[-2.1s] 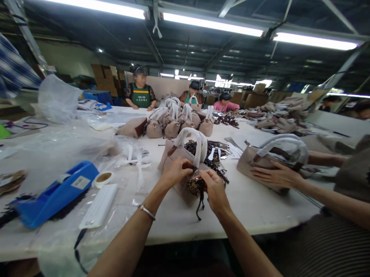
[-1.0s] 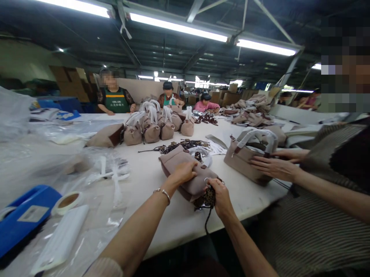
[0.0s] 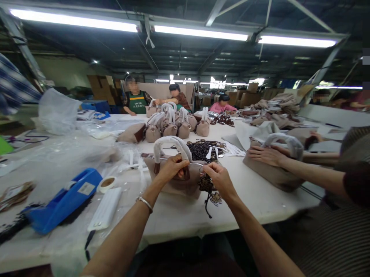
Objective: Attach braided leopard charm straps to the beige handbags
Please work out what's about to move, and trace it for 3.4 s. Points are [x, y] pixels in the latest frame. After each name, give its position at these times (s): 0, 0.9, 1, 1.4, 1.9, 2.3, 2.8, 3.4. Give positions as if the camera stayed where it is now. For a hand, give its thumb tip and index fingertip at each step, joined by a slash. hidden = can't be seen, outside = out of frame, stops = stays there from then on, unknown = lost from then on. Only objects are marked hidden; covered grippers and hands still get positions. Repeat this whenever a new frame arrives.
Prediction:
braided leopard charm strap: [206, 185] [195, 186] [193, 185] [193, 185] [191, 188] [190, 188] [196, 183] [194, 182]
left hand: [190, 162]/[186, 166] [189, 168]/[189, 169] [188, 167]/[188, 168] [187, 167]/[186, 171] [187, 169]/[189, 170] [187, 168]/[189, 169] [188, 171]/[190, 169] [187, 174]/[189, 173]
right hand: [204, 166]/[205, 173] [194, 167]/[196, 173] [192, 168]/[193, 175] [194, 169]/[196, 175] [193, 166]/[193, 171] [192, 166]/[192, 168] [189, 172]/[190, 172] [188, 173]/[191, 174]

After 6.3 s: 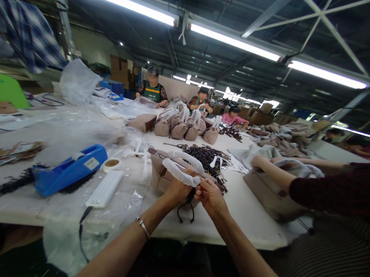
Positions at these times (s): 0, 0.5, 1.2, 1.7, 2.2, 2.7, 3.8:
beige handbag with white-wrapped handles: [175, 175] [173, 175] [175, 178] [180, 181] [186, 184] [182, 180] [184, 183]
left hand: [198, 181]/[202, 186] [195, 181]/[194, 181] [200, 178]/[200, 181] [196, 174]/[194, 176] [164, 167]/[164, 166] [139, 174]/[141, 170] [141, 158]/[141, 160]
right hand: [199, 180]/[202, 184] [197, 178]/[199, 185] [202, 176]/[205, 180] [213, 175]/[210, 178] [209, 186]/[210, 175] [214, 191]/[215, 189] [146, 196]/[149, 187]

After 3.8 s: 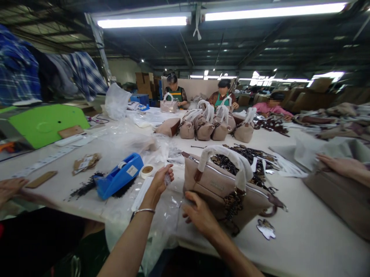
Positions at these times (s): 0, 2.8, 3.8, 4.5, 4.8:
beige handbag with white-wrapped handles: [223, 192] [228, 197] [222, 191] [224, 187] [223, 185]
braided leopard charm strap: [232, 205] [232, 205] [234, 207] [237, 213] [241, 211]
left hand: [172, 163]/[172, 166] [228, 228]/[231, 245] [241, 200]/[236, 199] [236, 196]/[238, 193] [236, 199]/[239, 195]
right hand: [183, 205]/[184, 194] outside [260, 208]/[255, 212] [246, 199]/[244, 203] [247, 199]/[244, 204]

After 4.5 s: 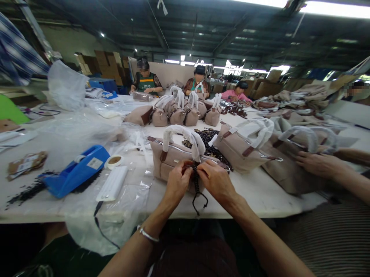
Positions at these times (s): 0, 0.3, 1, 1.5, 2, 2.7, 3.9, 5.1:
beige handbag with white-wrapped handles: [182, 163] [182, 162] [173, 162] [177, 162] [176, 162] [175, 162] [176, 162] [170, 163]
left hand: [192, 168]/[194, 165] [192, 170]/[195, 167] [187, 171]/[190, 175] [190, 171]/[191, 167] [189, 170]/[192, 167] [187, 169]/[192, 169] [185, 163]/[190, 164] [191, 165]/[190, 164]
right hand: [199, 169]/[198, 172] [200, 169]/[198, 173] [197, 170]/[193, 168] [194, 173]/[194, 176] [197, 170]/[195, 173] [196, 170]/[193, 175] [197, 162]/[195, 161] [196, 163]/[194, 167]

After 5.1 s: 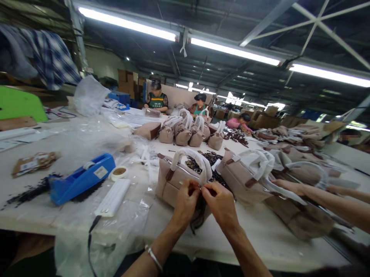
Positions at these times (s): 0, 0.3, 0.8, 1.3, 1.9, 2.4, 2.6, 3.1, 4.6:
beige handbag with white-wrapped handles: [182, 183] [185, 188] [185, 186] [188, 185] [189, 185] [193, 192] stops
braided leopard charm strap: [199, 206] [199, 208] [198, 204] [201, 202] [210, 215] [213, 211] [214, 207] [213, 204] [207, 210]
left hand: [202, 189]/[201, 187] [200, 190]/[202, 192] [198, 181]/[203, 182] [202, 180]/[204, 184] [216, 196]/[219, 198] [219, 199]/[219, 200] [221, 195]/[219, 198] [214, 192]/[210, 192] [212, 196]/[208, 201]
right hand: [207, 187]/[204, 190] [205, 190]/[206, 189] [208, 183]/[203, 185] [211, 184]/[205, 180] [219, 186]/[216, 191] [231, 182]/[227, 184] [233, 182]/[232, 180] [236, 190]/[234, 191] [211, 196]/[215, 201]

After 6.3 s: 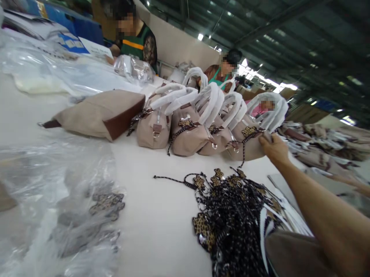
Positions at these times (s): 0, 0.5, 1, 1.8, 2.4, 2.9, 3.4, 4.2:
beige handbag with white-wrapped handles: [253, 138] [246, 133] [252, 148] stops
beige handbag with white-wrapped handles: [295, 255] [295, 255] [295, 255] hidden hidden outside outside [211, 272]
right hand: [260, 138]/[263, 140] [236, 139]/[237, 138] [301, 162]/[304, 157] unknown

